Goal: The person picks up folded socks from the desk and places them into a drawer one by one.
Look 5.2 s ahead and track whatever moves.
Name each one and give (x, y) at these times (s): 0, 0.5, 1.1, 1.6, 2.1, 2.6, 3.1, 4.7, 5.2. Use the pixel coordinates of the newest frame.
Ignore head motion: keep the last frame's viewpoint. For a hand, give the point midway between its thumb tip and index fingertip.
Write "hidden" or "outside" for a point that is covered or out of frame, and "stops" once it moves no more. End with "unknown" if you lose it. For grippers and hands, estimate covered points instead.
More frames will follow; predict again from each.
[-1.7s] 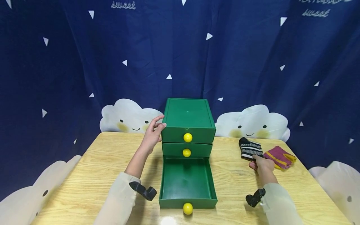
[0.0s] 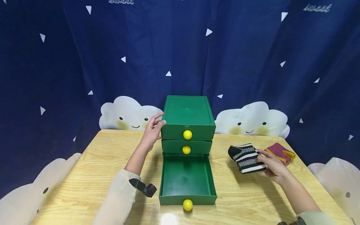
black and white striped folded socks: (246, 158) (229, 171) (189, 171) (179, 166) stops
magenta and yellow folded socks: (280, 154) (280, 154) (280, 154) (280, 154) (280, 154) (280, 154) (277, 153) hidden (271, 154)
right hand: (255, 155) (237, 162) (198, 164) (188, 161) (188, 161) (213, 153) (274, 151) unknown

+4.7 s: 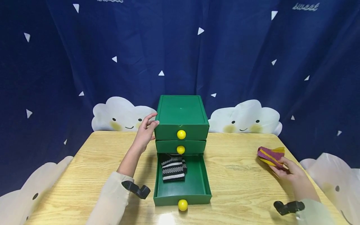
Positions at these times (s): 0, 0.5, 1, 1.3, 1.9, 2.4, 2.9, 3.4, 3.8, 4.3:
black and white striped folded socks: (173, 169) (173, 169) (173, 169) (173, 169) (173, 169) (173, 169) (173, 169) (173, 169) (171, 157) hidden
magenta and yellow folded socks: hidden (264, 152) (240, 158) (220, 166) (192, 167) (191, 171) (193, 174) (194, 174) (191, 161) hidden
green drawer with yellow knob: (182, 183) (182, 183) (182, 183) (182, 183) (182, 183) (182, 183) (182, 183) (182, 183) (180, 169) (180, 160)

